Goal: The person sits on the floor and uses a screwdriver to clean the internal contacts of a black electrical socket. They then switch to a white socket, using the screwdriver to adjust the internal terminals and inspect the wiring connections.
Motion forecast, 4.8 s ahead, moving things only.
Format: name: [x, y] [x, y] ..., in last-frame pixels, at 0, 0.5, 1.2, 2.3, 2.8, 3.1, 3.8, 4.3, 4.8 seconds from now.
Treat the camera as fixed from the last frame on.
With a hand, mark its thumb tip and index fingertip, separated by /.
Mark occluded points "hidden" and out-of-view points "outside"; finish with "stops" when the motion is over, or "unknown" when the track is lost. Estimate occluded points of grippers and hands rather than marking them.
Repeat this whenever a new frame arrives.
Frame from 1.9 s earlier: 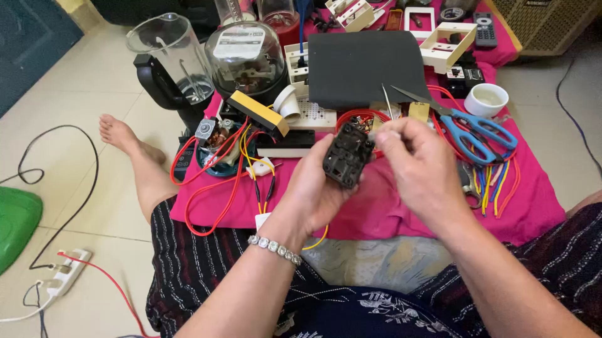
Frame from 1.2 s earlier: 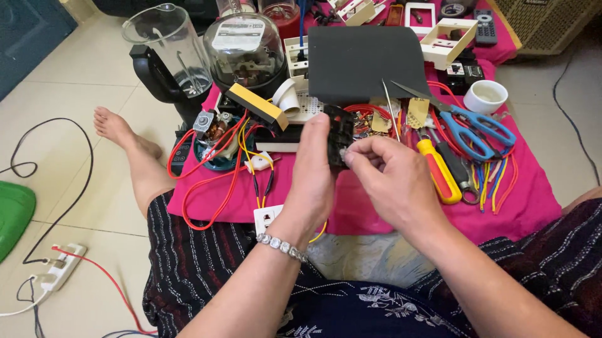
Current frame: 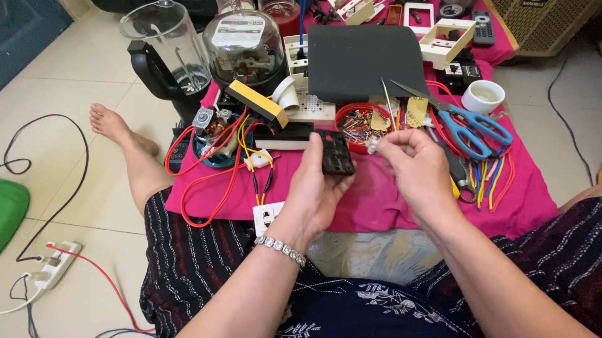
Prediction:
black electrical socket: [336, 153] [355, 174] [333, 164] [329, 158] [345, 161] [355, 166] [345, 162] [350, 165] [343, 165]
crumpled white tissue wad: [373, 145] [365, 146] [353, 147] [353, 147] [379, 151] [380, 152] [377, 155] [378, 150] [383, 162]
small orange screwdriver: [398, 118] [398, 118] [398, 128] [391, 136] [402, 136] [405, 136] [402, 137] [397, 133] [405, 137]
left hand: [310, 131]/[328, 140] [335, 147]/[356, 168] [311, 144]/[335, 160] [308, 139]/[333, 155] [325, 139]/[350, 155] [336, 140]/[359, 155] [325, 141]/[346, 149] [332, 142]/[351, 148] [320, 140]/[349, 149]
right hand: [379, 146]/[382, 142] [375, 159]/[378, 151] [395, 148]/[411, 153] [374, 141]/[376, 145] [382, 156]/[387, 155] [380, 154]/[385, 151] [384, 161]/[385, 151] [380, 145]/[385, 155] [384, 157]/[387, 159]

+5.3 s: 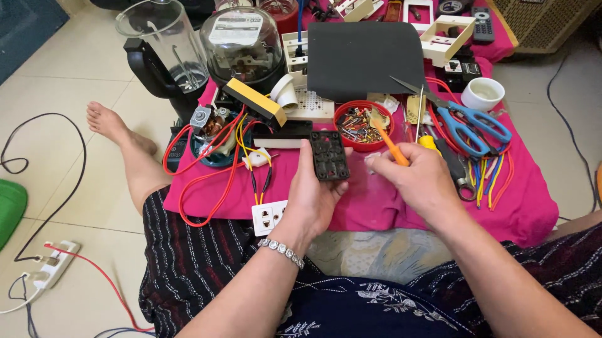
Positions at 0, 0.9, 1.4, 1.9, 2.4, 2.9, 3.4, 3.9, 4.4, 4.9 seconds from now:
black electrical socket: [329, 156] [341, 158] [328, 158] [341, 164] [342, 165] [340, 166] [340, 167] [340, 165] [350, 169] [349, 173]
crumpled white tissue wad: [372, 162] [347, 171] [344, 166] [352, 176] [354, 178] [350, 178] [352, 180] [350, 179] [354, 189] [351, 195]
small orange screwdriver: [389, 144] [363, 153] [369, 184] [367, 191] [359, 194] [358, 185] [358, 185] [358, 194] [372, 201] [367, 205]
left hand: [301, 138]/[334, 140] [322, 139]/[345, 146] [302, 144]/[337, 147] [318, 145]/[350, 156] [319, 154]/[348, 157] [316, 153]/[353, 163] [318, 156]/[350, 161] [317, 154]/[348, 157] [327, 149]/[356, 162] [322, 153]/[351, 165]
right hand: [372, 166]/[382, 173] [350, 178]/[350, 175] [382, 202]/[371, 182] [379, 207]/[366, 189] [377, 215]/[369, 198] [379, 207]/[365, 189] [376, 208]/[365, 191] [380, 214]/[366, 200] [386, 213]/[370, 208] [384, 211]/[371, 208]

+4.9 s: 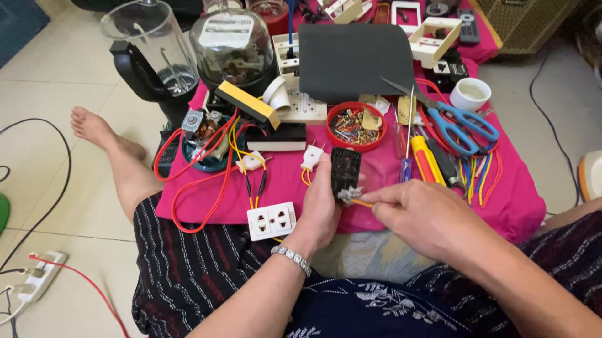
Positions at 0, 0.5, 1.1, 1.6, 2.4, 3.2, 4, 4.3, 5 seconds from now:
black electrical socket: [345, 173] [341, 170] [345, 173] [338, 170] [341, 169] [342, 172] [336, 169] stops
crumpled white tissue wad: [349, 194] [350, 189] [349, 189] [345, 183] [342, 179] [346, 173] [338, 177] stops
small orange screwdriver: [365, 204] [378, 197] [357, 202] [363, 200] [360, 162] [351, 152] [366, 159] [371, 199] [373, 186]
left hand: [318, 154]/[347, 165] [317, 149]/[348, 158] [320, 151]/[352, 164] [314, 156]/[346, 160] [321, 151]/[345, 162] [328, 155]/[342, 147] [310, 152]/[343, 158] [310, 154]/[340, 153] [310, 154]/[340, 152]
right hand: [381, 210]/[369, 207] [389, 205]/[372, 196] [375, 216]/[358, 212] [372, 212]/[356, 204] [350, 185]/[352, 185] [347, 176]/[357, 176] [373, 171]/[368, 167] [381, 212]/[363, 196] [380, 201]/[369, 183]

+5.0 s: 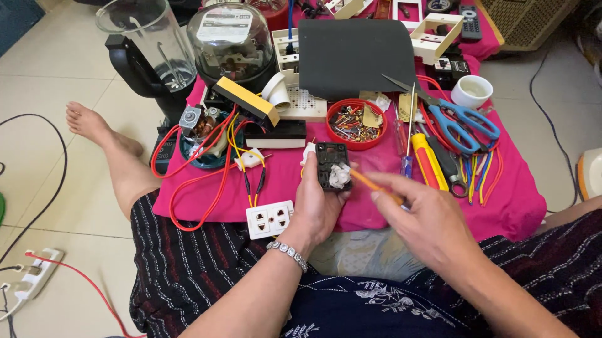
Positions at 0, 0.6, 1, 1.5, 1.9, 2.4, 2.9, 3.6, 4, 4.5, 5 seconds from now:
crumpled white tissue wad: [340, 176] [345, 175] [334, 129] [328, 139] [328, 139] [322, 142] [346, 167] [341, 167] [340, 169] [351, 160] [341, 165]
small orange screwdriver: [373, 186] [363, 193] [356, 165] [338, 130] [393, 130] [383, 131] stops
left hand: [309, 152]/[338, 151] [307, 154]/[337, 152] [307, 149]/[338, 154] [301, 152]/[335, 155] [301, 153]/[336, 156] [301, 153]/[336, 157] [304, 152]/[336, 158] [324, 156]/[334, 148] stops
right hand: [379, 201]/[368, 182] [374, 208]/[365, 193] [354, 178]/[357, 179] [343, 145]/[342, 138] [393, 143]/[405, 124] [335, 145]/[330, 139] [356, 175]/[346, 160] [344, 178]/[340, 170] [344, 172]/[341, 168] [352, 154]/[356, 159] [345, 171]/[345, 167]

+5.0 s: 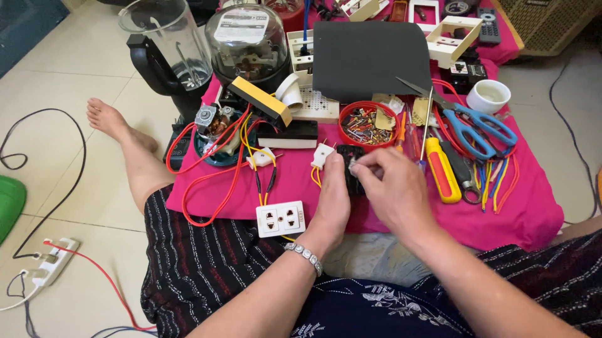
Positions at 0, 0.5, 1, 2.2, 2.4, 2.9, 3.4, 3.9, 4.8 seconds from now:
black electrical socket: [350, 170] [342, 169] [350, 168] [343, 169] [353, 169] [344, 162] [351, 151] [342, 155] [339, 157]
crumpled white tissue wad: [353, 166] [348, 174] [359, 172] [353, 177] [361, 180] [358, 173] [356, 171] [354, 168] [349, 168]
left hand: [339, 156]/[344, 145] [320, 151]/[343, 156] [334, 155]/[345, 148] [321, 153]/[341, 158] [339, 156]/[355, 151] [329, 154]/[343, 145] [344, 149]/[350, 134] [327, 146]/[342, 139] [322, 143]/[339, 142]
right hand: [356, 172]/[356, 169] [357, 179]/[355, 174] [362, 162]/[365, 172] [360, 180]/[359, 177] [366, 184]/[369, 184] [363, 181]/[363, 165] [358, 178]/[355, 173] [363, 176]/[357, 160] [360, 167]/[358, 152]

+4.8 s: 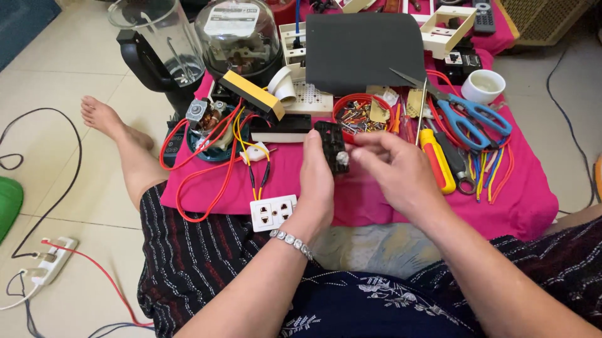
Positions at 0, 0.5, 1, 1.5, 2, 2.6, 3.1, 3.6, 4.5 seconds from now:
black electrical socket: [332, 147] [356, 129] [337, 141] [337, 136] [342, 132] [332, 134] [358, 137] [327, 142] [328, 139]
crumpled white tissue wad: [342, 159] [365, 144] [389, 128] [355, 152] [340, 160] [337, 153] [335, 157] [333, 160] [368, 139]
left hand: [315, 134]/[332, 133] [352, 134]/[356, 115] [308, 124]/[343, 122] [312, 120]/[336, 118] [326, 115]/[340, 104] [313, 124]/[332, 115] [360, 144]/[363, 121] [304, 122]/[337, 133] [298, 120]/[329, 121]
right hand: [353, 158]/[352, 143] [360, 164]/[354, 162] [397, 127]/[394, 130] [362, 153]/[359, 150] [346, 172]/[343, 161] [346, 168]/[341, 153] [348, 180]/[342, 170] [342, 166]/[334, 160] [376, 143]/[372, 142]

